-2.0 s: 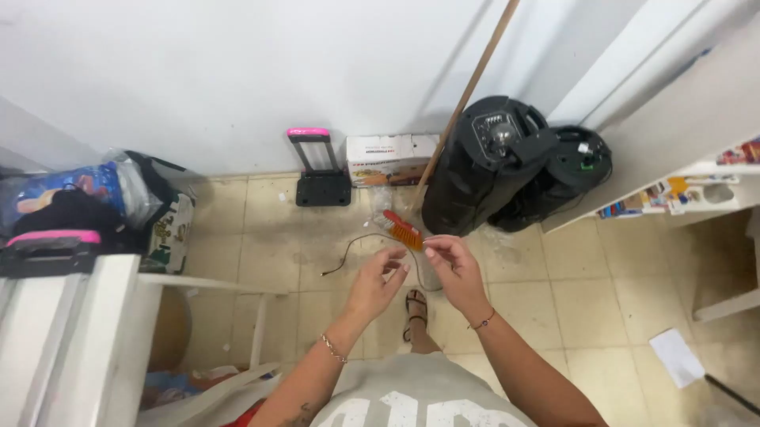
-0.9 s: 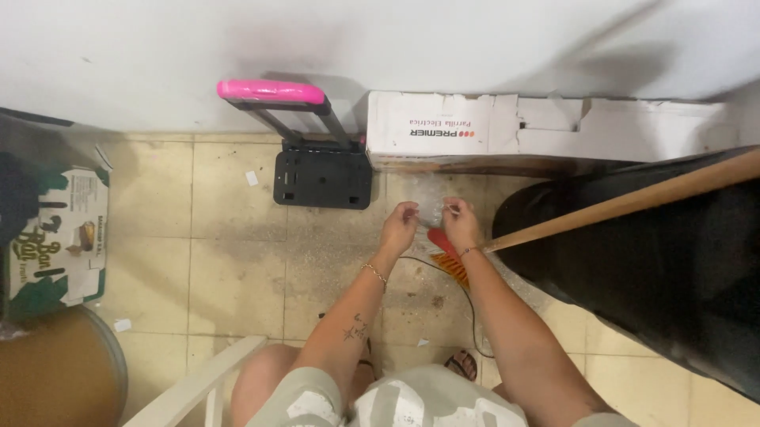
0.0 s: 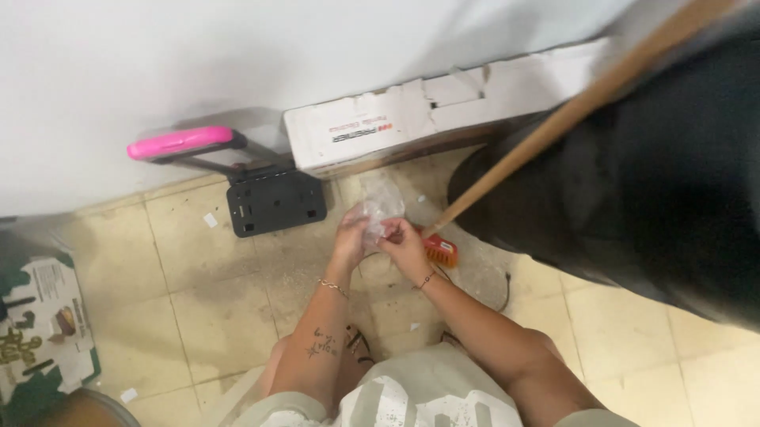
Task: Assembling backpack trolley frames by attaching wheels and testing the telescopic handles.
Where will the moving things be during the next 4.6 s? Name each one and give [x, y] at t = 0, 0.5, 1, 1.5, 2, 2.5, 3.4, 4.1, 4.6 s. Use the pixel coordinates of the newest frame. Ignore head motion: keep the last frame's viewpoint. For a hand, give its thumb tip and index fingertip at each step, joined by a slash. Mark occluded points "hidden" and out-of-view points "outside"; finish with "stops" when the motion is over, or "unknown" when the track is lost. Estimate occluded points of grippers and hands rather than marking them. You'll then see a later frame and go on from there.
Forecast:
clear plastic wrapper: [381, 211] [542, 355] outside [671, 302] [581, 238] [602, 298] outside outside outside
clear plastic scrap: [628, 246] [628, 246] [628, 246] [628, 246] [602, 230] [629, 300] hidden hidden hidden
left hand: [373, 217]/[365, 206] [595, 398]/[580, 360] outside outside [599, 229]/[599, 215] [639, 264]/[595, 252] outside unknown
right hand: [377, 241]/[383, 223] [598, 409]/[599, 393] outside [748, 312]/[734, 303] [615, 246]/[610, 225] [643, 289]/[628, 277] unknown

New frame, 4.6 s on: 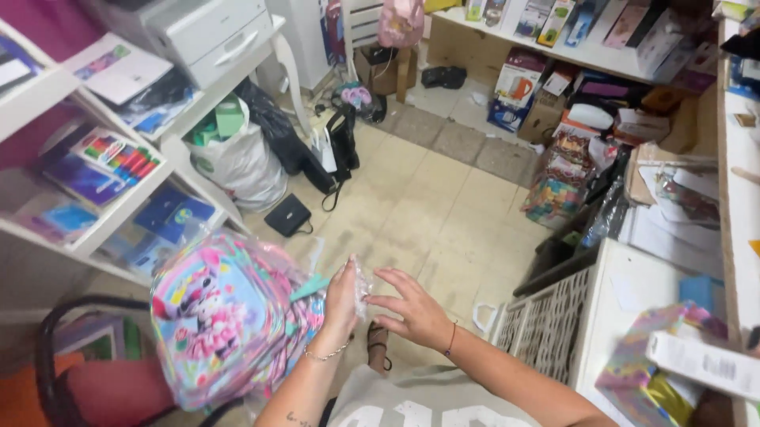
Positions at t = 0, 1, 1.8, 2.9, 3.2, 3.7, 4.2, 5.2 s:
clear plastic wrapper: [361, 292] [457, 35] outside hidden hidden hidden hidden hidden
left hand: [345, 257]/[355, 270] [458, 30]/[454, 28] outside outside outside outside outside outside
right hand: [373, 315]/[366, 299] [464, 42]/[463, 34] outside outside outside outside outside outside

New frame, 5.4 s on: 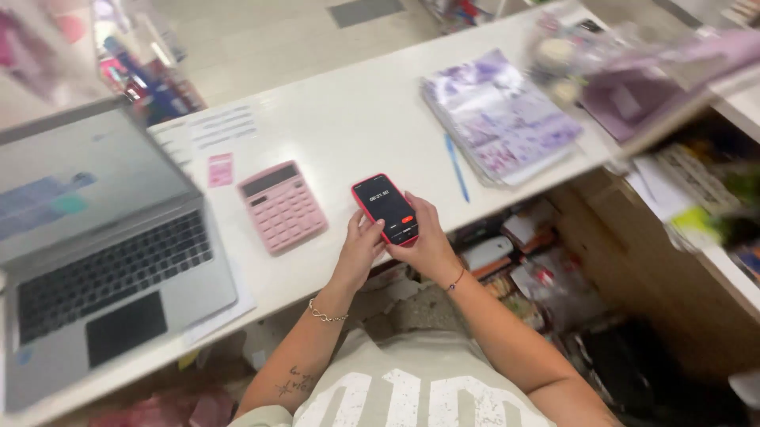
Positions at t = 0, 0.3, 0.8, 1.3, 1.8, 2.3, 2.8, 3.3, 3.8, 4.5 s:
smartphone in red case: [385, 210] [539, 283] outside outside outside hidden hidden hidden hidden hidden
left hand: [386, 216]/[361, 208] [540, 290]/[505, 255] outside outside outside unknown
right hand: [386, 249]/[407, 191] [508, 321]/[572, 285] outside outside outside unknown

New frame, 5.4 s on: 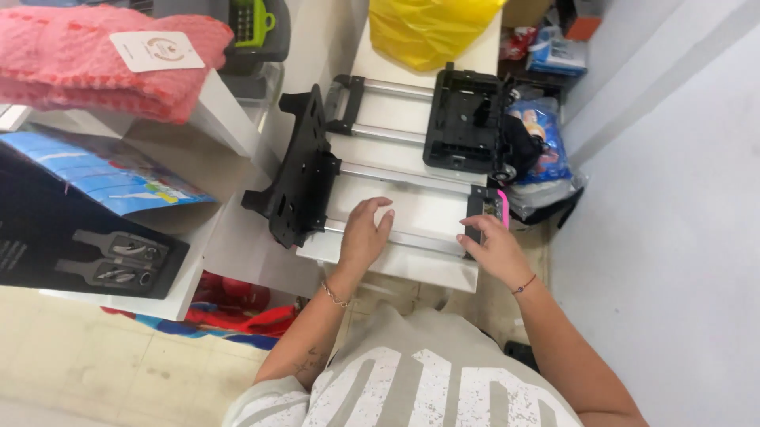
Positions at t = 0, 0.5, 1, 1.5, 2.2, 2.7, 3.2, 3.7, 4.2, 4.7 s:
black trolley frame with pink handle: [380, 204] [392, 201] [416, 215] stops
left hand: [390, 213]/[390, 202] [306, 195]/[272, 176] [334, 223]/[287, 221] [341, 222]/[331, 218] [348, 223]/[339, 232] [349, 228]/[333, 228] [346, 175]/[334, 166] [351, 181]/[346, 175] [332, 172]/[333, 170] [339, 176]/[340, 174]
right hand: [461, 239]/[463, 223] [449, 251]/[435, 234] [481, 265]/[463, 248] [427, 259]/[423, 237] [403, 253]/[408, 236] [404, 254]/[408, 236] [391, 249]/[398, 239] stops

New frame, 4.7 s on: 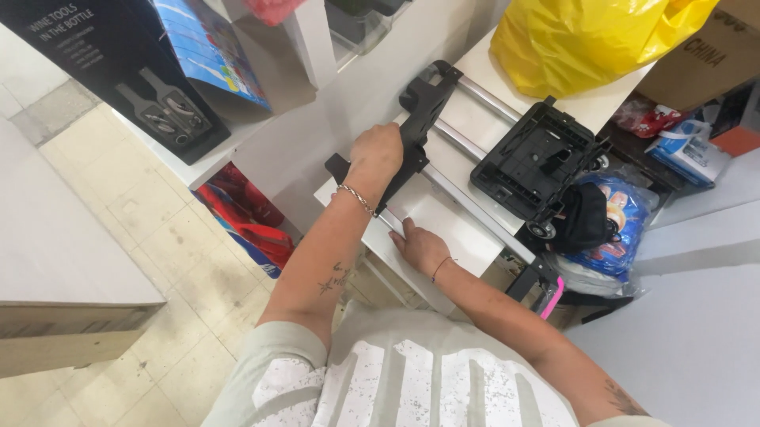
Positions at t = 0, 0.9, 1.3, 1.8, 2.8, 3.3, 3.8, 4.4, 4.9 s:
black trolley frame with pink handle: [433, 216] [430, 221] [428, 206] [417, 199] [426, 189] stops
left hand: [385, 147]/[388, 146] [397, 160]/[386, 130] [360, 149]/[354, 129] [355, 142]/[348, 118] outside outside outside outside outside
right hand: [393, 234]/[407, 234] [538, 259]/[578, 249] [530, 275]/[558, 268] [510, 261]/[542, 255] [192, 381]/[183, 369] outside outside outside outside

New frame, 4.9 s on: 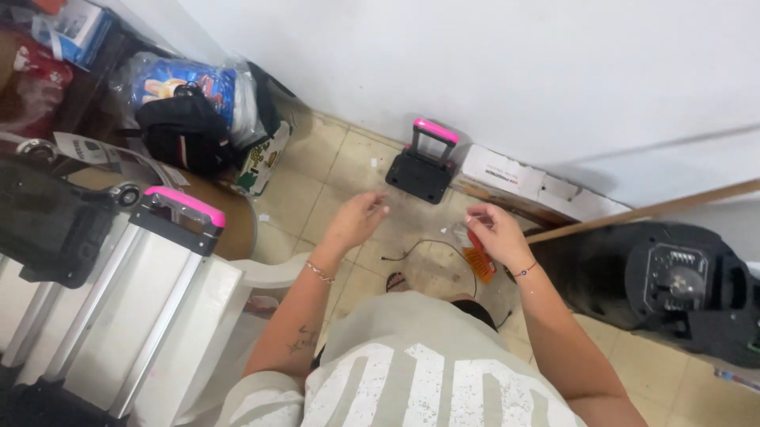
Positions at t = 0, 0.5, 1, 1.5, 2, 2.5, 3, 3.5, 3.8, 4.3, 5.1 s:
black trolley frame with pink handle: [425, 160] [425, 160] [424, 152] [416, 163] [359, 134] [292, 75] [213, 91] [30, 199] [92, 250] [119, 316] [126, 324]
left hand: [387, 209]/[385, 194] [405, 150]/[402, 141] [413, 125]/[409, 126] [383, 162]/[380, 164] [377, 164]/[351, 150] [316, 137]/[308, 128] [123, 179]/[118, 158] outside [39, 177]/[25, 171] [46, 253]/[38, 255] outside
right hand: [467, 220]/[468, 211] [439, 139]/[442, 136] [452, 131]/[457, 122] [423, 150]/[429, 149] [347, 82]/[350, 78] [255, 126]/[185, 29] [260, 81]/[264, 43] [94, 99]/[63, 103] outside outside outside

